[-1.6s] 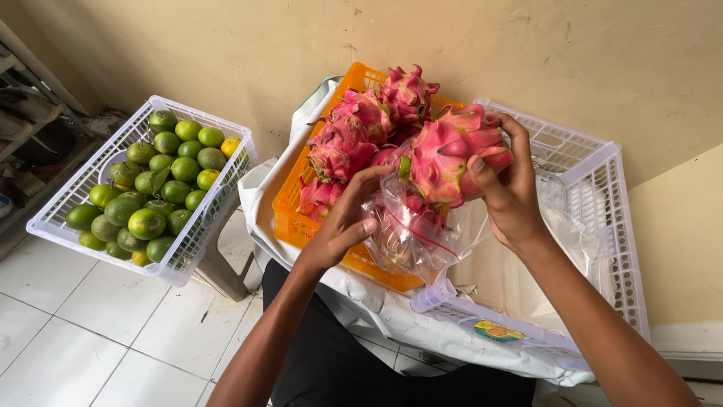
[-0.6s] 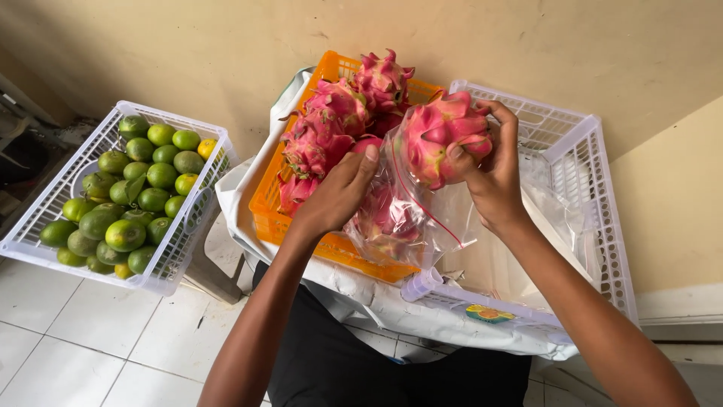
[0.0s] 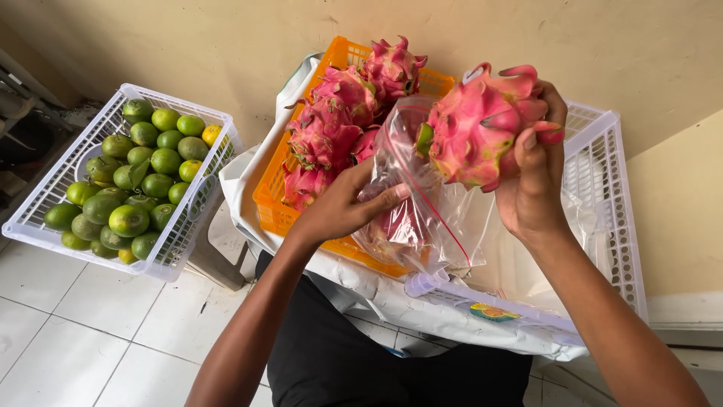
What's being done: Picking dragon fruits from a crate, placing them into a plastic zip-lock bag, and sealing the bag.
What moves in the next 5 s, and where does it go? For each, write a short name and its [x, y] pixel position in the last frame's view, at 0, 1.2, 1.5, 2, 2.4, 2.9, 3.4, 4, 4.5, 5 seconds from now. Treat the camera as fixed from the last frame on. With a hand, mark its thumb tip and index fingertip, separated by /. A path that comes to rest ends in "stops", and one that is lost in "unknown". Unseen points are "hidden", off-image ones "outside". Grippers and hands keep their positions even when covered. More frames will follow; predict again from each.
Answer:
large pink dragon fruit: [483, 128] [465, 144] [454, 149] [427, 141] [429, 128] [431, 115] [422, 146] [412, 141] [399, 138] [409, 139]
clear zip-lock bag with red seal: [416, 198] [407, 191] [406, 196] [398, 191] [394, 187] [404, 169] [404, 166] [401, 160] [404, 157] [408, 164]
smaller pink dragon fruit: [401, 224] [390, 216] [392, 215] [389, 220] [380, 219] [391, 206] [390, 204] [386, 200] [381, 206] [392, 216]
left hand: [406, 196]/[414, 174] [385, 144]/[400, 148] [394, 131]/[410, 135] [382, 94]/[395, 101] [399, 119]/[391, 110] [408, 84]/[409, 88] [434, 100]/[443, 68] [416, 108]/[426, 76] [388, 100]/[393, 73] [385, 101]/[393, 85]
right hand: [530, 128]/[531, 84] [479, 159]/[510, 103] [454, 184]/[491, 113] [413, 183]/[461, 108] [428, 142]/[467, 115] [430, 139]/[470, 115] [401, 177]/[447, 110] [469, 144]/[490, 118] [492, 111]/[487, 110] [504, 102]/[499, 98]

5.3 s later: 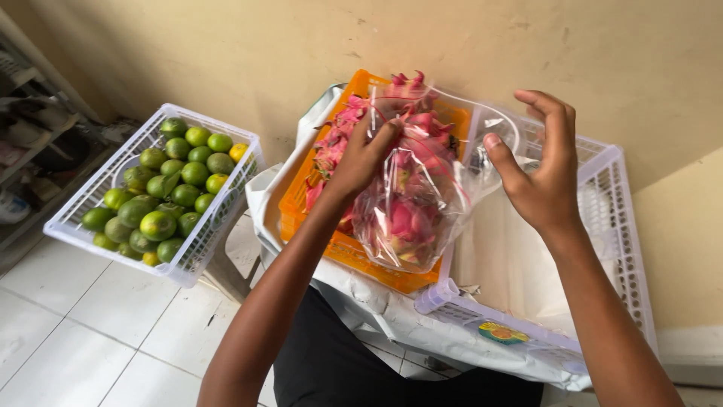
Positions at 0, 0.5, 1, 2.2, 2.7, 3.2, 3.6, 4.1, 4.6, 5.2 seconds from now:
large pink dragon fruit: [420, 162] [401, 154] [392, 147] [406, 149] [409, 147] [423, 152] [413, 144] [405, 147] [406, 145] [412, 147]
clear zip-lock bag with red seal: [420, 181] [398, 179] [387, 178] [396, 173] [403, 175] [409, 197] [409, 186] [406, 179] [409, 174] [412, 174]
smaller pink dragon fruit: [404, 228] [396, 229] [383, 228] [390, 222] [397, 222] [401, 228] [403, 226] [398, 224] [402, 222] [404, 222]
green-yellow citrus fruit: [157, 225] [157, 225] [157, 225] [145, 225] [156, 210] [387, 148] [361, 161] [198, 158] [156, 223] [160, 222]
left hand: [400, 128]/[408, 109] [333, 132]/[335, 105] [166, 210]/[150, 197] [175, 212]/[148, 218] [181, 202]/[153, 196] [407, 168]/[408, 112] [383, 175]/[370, 149] [224, 159]/[199, 148] [177, 218]/[150, 220] [174, 225]/[152, 211]
right hand: [486, 137]/[516, 98] [416, 166]/[411, 119] [417, 167]/[414, 119] [423, 167]/[425, 118] [430, 219]/[423, 120] [426, 224]/[423, 118] [427, 217]/[422, 122] [426, 183]/[419, 124] [448, 169]/[426, 134] [452, 171]/[433, 135]

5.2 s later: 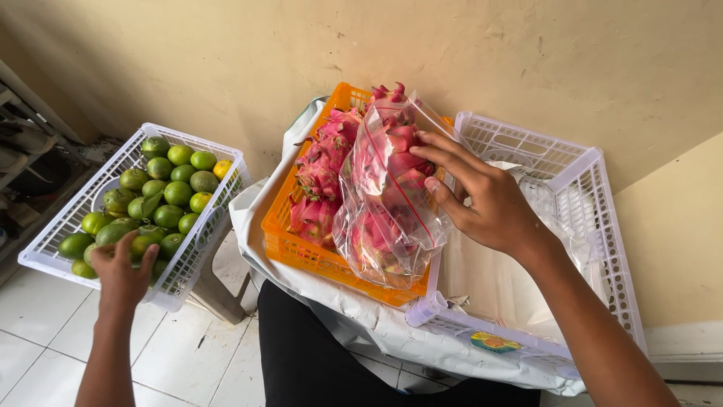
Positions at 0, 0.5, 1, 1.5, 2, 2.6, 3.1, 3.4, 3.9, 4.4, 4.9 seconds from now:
large pink dragon fruit: [391, 165] [392, 165] [394, 175] [393, 173] [401, 181] [398, 181] [393, 175] [389, 173] [406, 171] [403, 182] [397, 194]
clear zip-lock bag with red seal: [392, 192] [396, 193] [402, 197] [416, 181] [460, 159] [471, 172] [468, 157] [466, 159] [470, 169] [478, 161] [465, 167]
smaller pink dragon fruit: [386, 241] [392, 241] [386, 243] [390, 239] [397, 251] [396, 253] [407, 239] [403, 246] [410, 263] [408, 274] [394, 274]
left hand: [155, 250]/[132, 237] [262, 171]/[255, 161] [399, 135]/[351, 162] [368, 87]/[347, 119] [368, 25]/[384, 68] [379, 61]/[398, 102] [403, 238]/[388, 232] [382, 209]/[374, 211] [378, 202]/[373, 201] [377, 210]/[365, 189] [363, 130]/[381, 109]
right hand: [432, 187]/[411, 152] [443, 177]/[410, 148] [473, 145]/[488, 128] [499, 107]/[497, 143] [565, 53]/[548, 81] [576, 56]/[561, 79] [564, 62]/[554, 88] [564, 62]/[550, 90] [571, 69]/[558, 89] [604, 52]/[579, 85] [588, 50]/[575, 81]

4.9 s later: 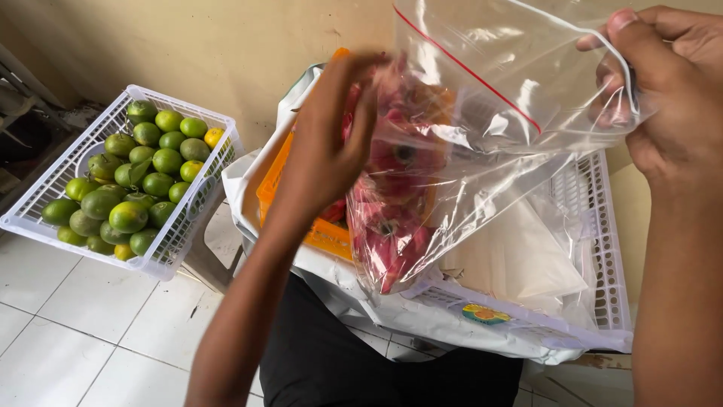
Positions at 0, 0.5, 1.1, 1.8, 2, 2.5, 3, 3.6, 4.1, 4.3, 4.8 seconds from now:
large pink dragon fruit: [398, 162] [395, 155] [403, 148] [417, 157] [406, 177] [408, 160] [374, 160] [369, 158] [368, 160] [370, 173] [376, 190]
clear zip-lock bag with red seal: [469, 136] [461, 134] [442, 136] [465, 143] [505, 128] [467, 76] [416, 103] [410, 108] [410, 119] [410, 131] [394, 133]
smaller pink dragon fruit: [391, 243] [393, 241] [395, 234] [418, 239] [442, 252] [477, 190] [440, 197] [435, 194] stops
left hand: [367, 86]/[387, 65] [441, 33]/[457, 27] outside outside outside outside outside outside [505, 22]/[497, 8] [564, 35]/[541, 35] [549, 67]/[541, 59]
right hand: [610, 8]/[592, 44] [607, 67]/[587, 25] [488, 186]/[524, 160] [579, 192]/[611, 211] outside outside [622, 9]/[625, 4] [584, 50]/[616, 6] [584, 52]/[595, 37] [585, 54]/[596, 39] [573, 85]/[566, 80]

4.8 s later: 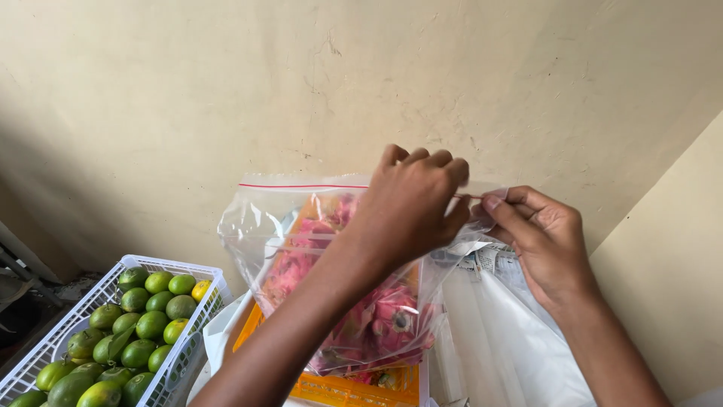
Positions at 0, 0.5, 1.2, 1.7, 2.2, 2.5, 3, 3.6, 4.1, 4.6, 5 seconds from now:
large pink dragon fruit: [342, 330] [311, 304] [316, 321] [313, 314] [311, 315] [313, 316] [336, 336] [314, 318] [339, 344] [338, 342] [344, 350]
clear zip-lock bag with red seal: [350, 271] [347, 293] [349, 302] [352, 306] [344, 308] [346, 308] [353, 309] [353, 309] [360, 311] stops
smaller pink dragon fruit: [398, 319] [397, 326] [388, 329] [384, 332] [383, 345] [386, 338] [390, 329] [380, 340] [392, 327] stops
left hand: [461, 199]/[453, 193] [468, 241]/[456, 239] [453, 255]/[443, 249] [459, 261]/[456, 255] [479, 260]/[470, 261] [466, 255]/[455, 259] [430, 265]/[427, 261] [440, 260]/[417, 267] [423, 257]/[436, 248] [402, 257]/[401, 260] [407, 258]/[394, 271]
right hand: [490, 206]/[485, 202] [476, 243]/[473, 241] [485, 256]/[482, 255] [493, 257]/[487, 255] [495, 258]/[488, 255] [482, 265]/[479, 255] [488, 258]/[484, 253] [462, 272]/[461, 252] [466, 267]/[462, 258] [456, 269]/[478, 234] [427, 255]/[438, 265]

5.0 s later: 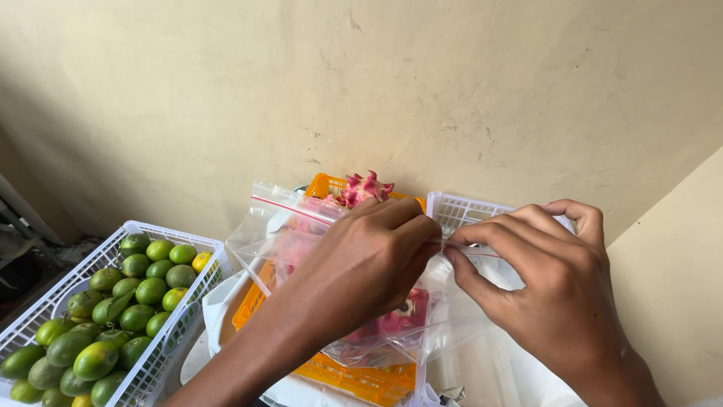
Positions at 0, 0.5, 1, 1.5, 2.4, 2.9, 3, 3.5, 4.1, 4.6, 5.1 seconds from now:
large pink dragon fruit: [356, 328] [346, 320] [348, 319] [341, 309] [328, 303] stops
clear zip-lock bag with red seal: [378, 288] [375, 285] [370, 289] [368, 294] [347, 301] [348, 296] [347, 297] [352, 292] stops
smaller pink dragon fruit: [404, 311] [399, 308] [397, 307] [399, 311] [384, 312] stops
left hand: [427, 240]/[412, 253] [406, 245]/[406, 242] [397, 238]/[377, 255] [387, 257]/[376, 227] [344, 254]/[334, 256] [325, 240]/[326, 239] [323, 237]/[325, 235] [332, 234]/[325, 218] [328, 227]/[321, 228] [317, 228]/[295, 242] [300, 211]/[294, 227]
right hand: [449, 239]/[459, 250] [450, 244]/[463, 253] [447, 255]/[454, 257] [436, 250]/[447, 257] [359, 257]/[360, 242] [352, 239]/[358, 233] [352, 238]/[356, 234] [364, 233]/[369, 231] [362, 242]/[366, 238] [362, 243]/[369, 242] [366, 248]/[373, 248]

